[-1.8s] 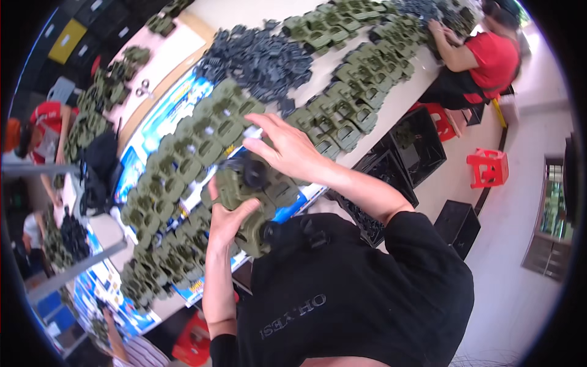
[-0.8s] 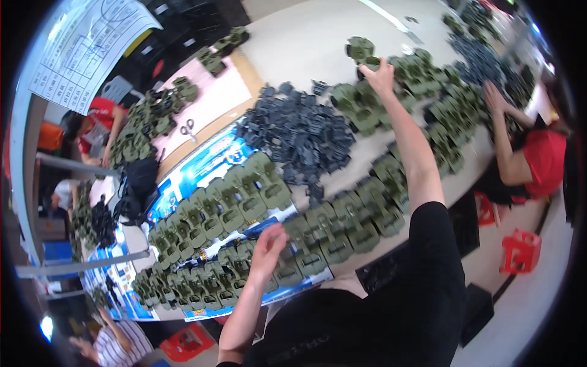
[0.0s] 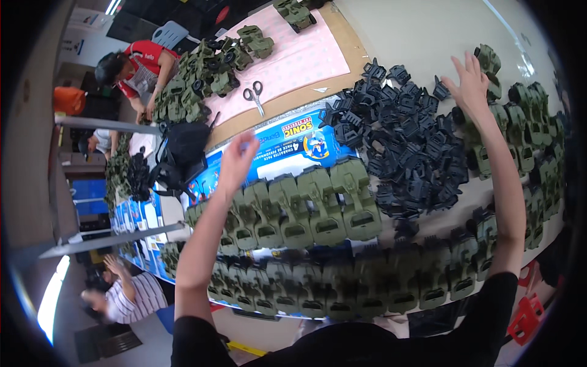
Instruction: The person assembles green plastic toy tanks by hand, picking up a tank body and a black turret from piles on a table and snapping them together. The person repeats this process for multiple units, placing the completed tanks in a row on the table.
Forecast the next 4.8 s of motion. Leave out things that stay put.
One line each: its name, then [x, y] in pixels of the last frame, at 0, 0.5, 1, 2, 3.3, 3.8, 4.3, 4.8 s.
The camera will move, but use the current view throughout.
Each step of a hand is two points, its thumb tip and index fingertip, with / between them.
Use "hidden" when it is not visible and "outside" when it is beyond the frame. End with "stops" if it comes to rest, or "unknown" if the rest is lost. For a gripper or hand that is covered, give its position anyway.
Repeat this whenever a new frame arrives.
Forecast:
green toy vehicle: [257, 41] [248, 43] [270, 109] [294, 303] [308, 307] [313, 312] [320, 326] [310, 324]
left hand: [256, 142]/[253, 136] [268, 57]/[253, 36] [202, 126]/[229, 110] [233, 274]/[274, 271] [299, 298]/[320, 281] [302, 315]/[310, 298] [282, 333]/[268, 299] [318, 339]/[314, 299]
right hand: [447, 78]/[456, 58] [474, 196]/[476, 179] [406, 193]/[413, 149] [330, 317]/[327, 283] [321, 337]/[346, 314] [341, 336]/[348, 307] [350, 335]/[348, 308] [350, 316]/[337, 281]

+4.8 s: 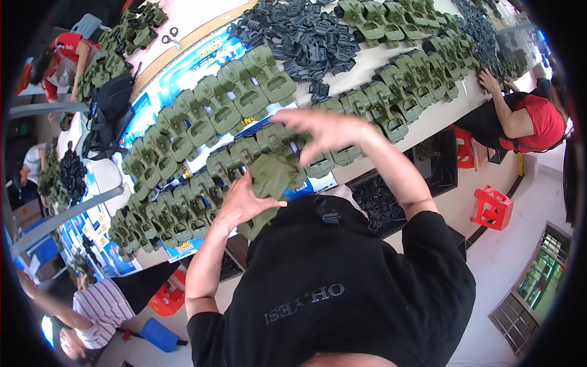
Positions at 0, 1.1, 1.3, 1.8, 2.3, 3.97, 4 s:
green toy vehicle: [268, 188] [245, 176] [237, 184] [280, 221] [262, 193] [253, 207] [254, 207]
black plastic grille piece: hidden [285, 90] [297, 118] [328, 201] [304, 152] [264, 161] [265, 161]
left hand: [283, 204]/[261, 164] [236, 173]/[256, 133] [213, 184]/[246, 136] [275, 223]/[302, 184] [274, 213]/[270, 173] [274, 216]/[257, 180] [275, 216]/[258, 179]
right hand: [301, 158]/[275, 118] [291, 92]/[289, 80] [275, 154]/[264, 141] [327, 215]/[331, 187] [320, 155]/[312, 131] [271, 157]/[254, 149] [270, 159]/[254, 150]

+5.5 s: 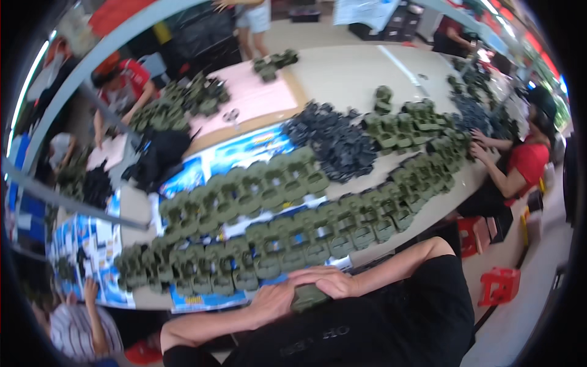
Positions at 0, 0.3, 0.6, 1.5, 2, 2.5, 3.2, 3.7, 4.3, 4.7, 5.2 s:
green toy vehicle: [309, 296] [304, 302] [279, 254] [292, 252] [336, 186] [404, 92] [387, 95] stops
green toy vehicle: hidden hidden hidden hidden hidden hidden hidden hidden [197, 109] [206, 109] [226, 138]
black plastic grille piece: hidden hidden [300, 221] [293, 211] hidden hidden hidden hidden hidden hidden hidden
left hand: [291, 301]/[290, 282] [296, 311]/[288, 290] [299, 262]/[285, 233] [279, 243]/[304, 242] [325, 185]/[310, 177] [301, 222]/[297, 221] [292, 232]/[289, 233] [270, 183]/[268, 183] [223, 133]/[216, 128] [212, 110]/[190, 114] [219, 163]/[205, 144]
right hand: [314, 282]/[295, 280] [309, 286]/[292, 289] [292, 182]/[268, 200] [292, 230]/[298, 198] [330, 227]/[352, 192] [394, 101]/[413, 99] [368, 105]/[376, 96] [335, 109]/[339, 106] [344, 120]/[339, 110] [354, 110]/[355, 97] [314, 131]/[310, 130]

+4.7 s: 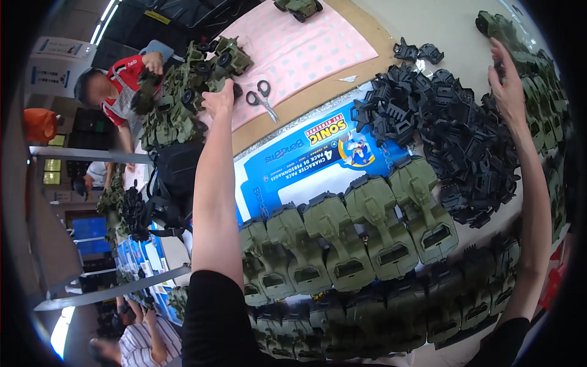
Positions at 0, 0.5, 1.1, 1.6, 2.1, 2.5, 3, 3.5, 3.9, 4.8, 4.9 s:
green toy vehicle: [218, 84] [238, 175] outside outside outside outside outside outside outside outside outside
black plastic grille piece: hidden hidden hidden [479, 360] outside outside outside outside outside [469, 364] outside
left hand: [230, 82]/[202, 97] [244, 213]/[211, 176] outside/[286, 358] outside/[363, 358] outside outside outside outside outside outside outside
right hand: [492, 65]/[491, 40] [453, 131]/[445, 127] outside/[451, 340] [485, 362]/[482, 336] outside outside outside outside outside/[448, 365] [474, 347]/[446, 356] [470, 355]/[433, 364]

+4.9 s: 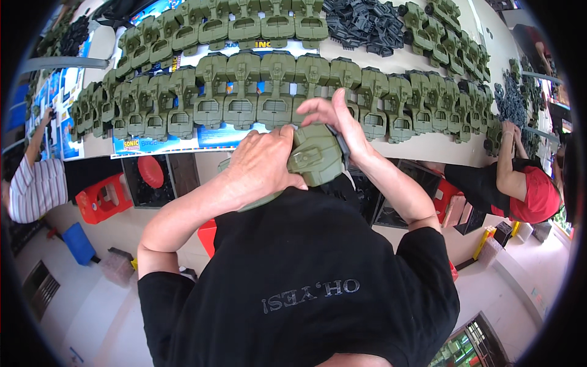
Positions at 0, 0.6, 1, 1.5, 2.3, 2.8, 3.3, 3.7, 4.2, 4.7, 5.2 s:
green toy vehicle: [298, 163] [277, 198] [288, 111] [379, 9] outside stops
black plastic grille piece: [341, 144] [322, 198] [316, 93] hidden hidden hidden hidden hidden hidden hidden hidden
left hand: [298, 182]/[286, 134] [263, 198]/[279, 165] [295, 136]/[279, 79] [384, 25]/[338, 3] [222, 39]/[224, 37] outside outside outside [232, 14]/outside [314, 50]/[267, 4] [334, 60]/[280, 6]
right hand: [340, 90]/[301, 122] [319, 151]/[293, 163] [336, 60]/[318, 60] [369, 42]/[404, 24] [407, 2]/outside [390, 26]/[390, 15] outside outside [288, 70]/[310, 31] [312, 71]/[336, 40] [272, 103]/[314, 72]

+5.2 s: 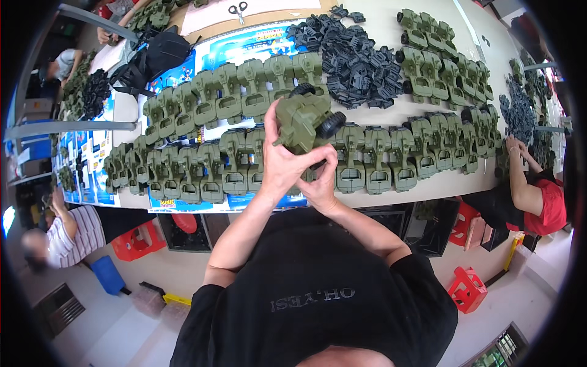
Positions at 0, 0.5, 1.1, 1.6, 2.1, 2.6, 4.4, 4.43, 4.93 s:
green toy vehicle: [305, 124] [274, 138] [304, 150] [298, 149] [295, 175] [294, 188] [301, 146] [305, 137] [392, 44]
black plastic grille piece: hidden hidden hidden hidden hidden hidden [312, 141] [310, 129] hidden
black plastic grille piece: hidden hidden [392, 75] [398, 73] [331, 139] [336, 177] hidden hidden hidden
left hand: [329, 150]/[279, 100] [263, 108]/[268, 107] [296, 180]/[277, 141] [308, 193]/[288, 139] [314, 199]/[307, 151] [322, 214]/[303, 158] [311, 179]/[287, 131] [313, 164]/[284, 121] [371, 40]/[337, 31]
right hand: [287, 178]/[318, 148] [395, 85]/[395, 82] [391, 77]/[392, 70] [397, 72]/[401, 63] [341, 144]/[335, 129] [340, 137]/[327, 157] [328, 131]/[328, 114] [334, 129]/[344, 105] [362, 83]/[394, 61]

